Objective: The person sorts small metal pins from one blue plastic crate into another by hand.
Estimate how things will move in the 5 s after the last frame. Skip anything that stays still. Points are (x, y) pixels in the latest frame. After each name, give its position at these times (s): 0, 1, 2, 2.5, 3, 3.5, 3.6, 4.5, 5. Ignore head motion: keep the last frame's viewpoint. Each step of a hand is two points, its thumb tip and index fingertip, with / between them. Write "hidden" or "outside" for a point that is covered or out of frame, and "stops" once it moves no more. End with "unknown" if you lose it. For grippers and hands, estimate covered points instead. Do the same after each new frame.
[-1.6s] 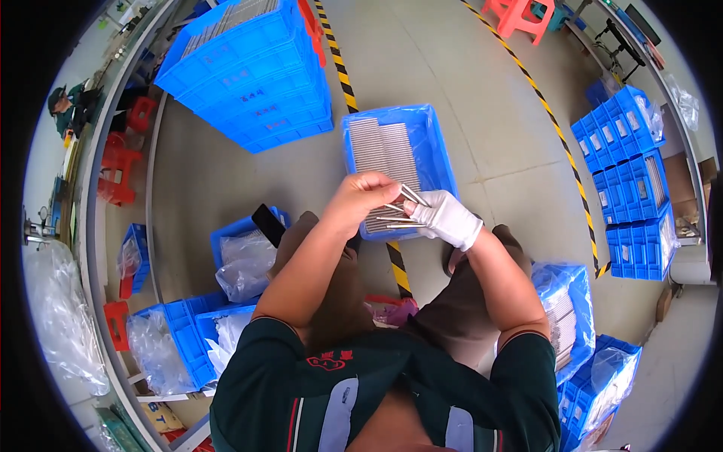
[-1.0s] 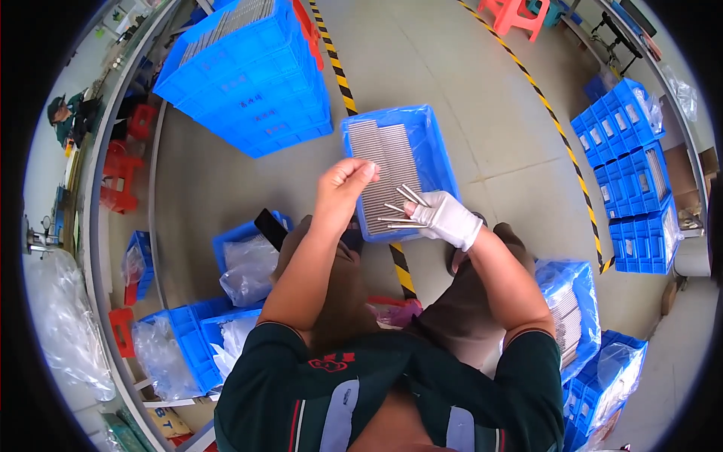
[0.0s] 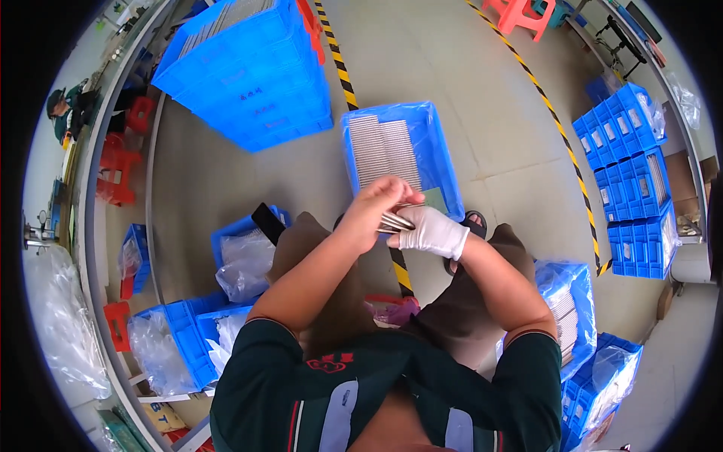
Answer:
bunch of metal pins: (394, 223) (436, 200) (411, 217) (413, 216) hidden hidden hidden hidden hidden
left hand: (399, 185)/(407, 195) (344, 155)/(357, 168) (350, 162)/(363, 177) (350, 161)/(363, 176) (353, 160)/(368, 174) (356, 155)/(367, 169) (364, 154)/(374, 166) (387, 169)/(389, 180) (396, 176)/(397, 186)
right hand: (391, 240)/(385, 225) (441, 206)/(441, 203) (424, 211)/(419, 210) (423, 204)/(419, 202) (421, 198)/(430, 207) (435, 186)/(440, 198) (455, 177)/(456, 186) (563, 320)/(565, 325) (557, 318)/(557, 320)

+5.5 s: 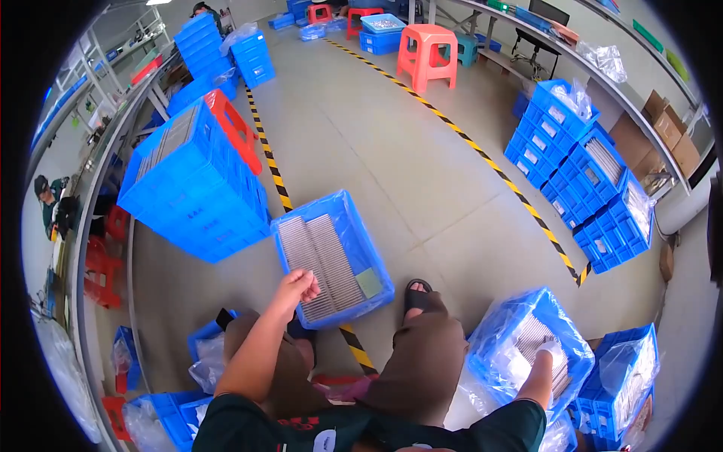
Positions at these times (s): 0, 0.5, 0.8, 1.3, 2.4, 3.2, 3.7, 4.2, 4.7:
bunch of metal pins: hidden hidden hidden (545, 346) (321, 257) (314, 266) (312, 272) (307, 276) (306, 283)
left hand: (310, 270)/(315, 281) (306, 264)/(310, 273) (301, 267)/(306, 277) (305, 264)/(311, 272) (294, 260)/(303, 262) (291, 264)/(299, 265) (281, 259)/(289, 260) (286, 268)/(294, 268) (292, 273)/(297, 273)
right hand: (545, 348)/(549, 348) (555, 338)/(564, 337) (553, 343)/(556, 342) (539, 347)/(538, 353) (325, 266)/(328, 266) (318, 272)/(325, 275) (314, 276)/(321, 281) (308, 281)/(311, 291) (305, 282)/(312, 297)

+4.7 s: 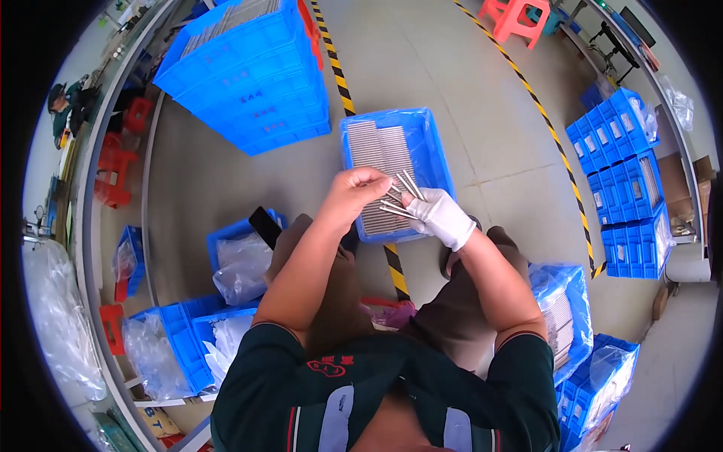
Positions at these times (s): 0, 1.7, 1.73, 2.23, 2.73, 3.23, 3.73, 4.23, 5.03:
bunch of metal pins: (401, 197) (395, 206) (397, 202) (407, 177) (406, 181) (395, 198) (405, 187) (410, 182) (414, 173)
left hand: (389, 182)/(391, 184) (372, 165)/(378, 168) (364, 156)/(371, 159) (393, 160)/(406, 156) (390, 151)/(385, 158) (399, 165)/(390, 168) (376, 159)/(384, 170) (378, 161)/(386, 169) (387, 171)/(397, 176)
right hand: (403, 196)/(401, 213) (399, 205)/(398, 227) (401, 203)/(399, 224) (408, 154)/(409, 150) (415, 168)/(410, 170) (390, 208)/(391, 217) (408, 192)/(404, 194) (410, 187)/(407, 187) (416, 179)/(413, 184)

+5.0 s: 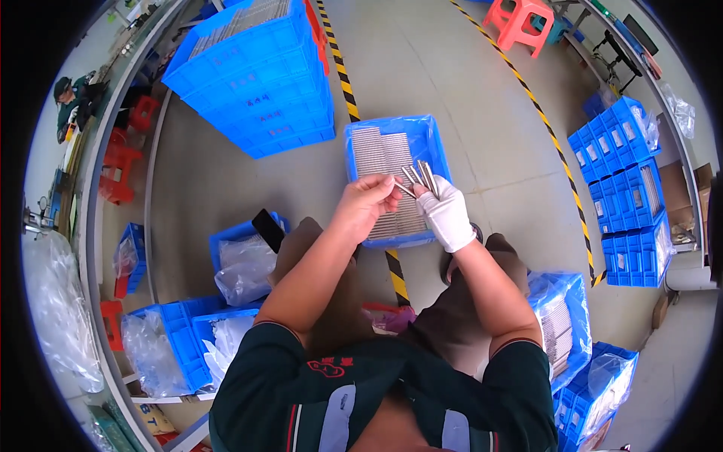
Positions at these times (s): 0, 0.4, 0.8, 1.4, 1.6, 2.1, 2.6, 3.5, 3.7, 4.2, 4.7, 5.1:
bunch of metal pins: (417, 180) (407, 189) (409, 191) (407, 198) (405, 199) (403, 205) (399, 207) (395, 219) (393, 222) (393, 218) (397, 219) (402, 211)
left hand: (390, 177)/(399, 182) (387, 175)/(393, 180) (391, 183)/(394, 187) (395, 189)/(397, 191) (385, 177)/(388, 182) (392, 190)/(394, 193) (392, 187)/(395, 188) (393, 194)/(397, 193) (393, 200)/(396, 198) (389, 190)/(399, 195) (397, 193)/(401, 196) (401, 166)/(409, 175)
right hand: (418, 186)/(416, 191) (412, 196)/(407, 196) (413, 197)/(411, 199) (409, 205)/(410, 209) (409, 202)/(409, 209) (407, 203)/(408, 218) (403, 204)/(407, 220) (396, 218)/(397, 229) (393, 222)/(394, 231) (393, 219)/(392, 227) (398, 219)/(398, 225) (400, 230)/(400, 218)

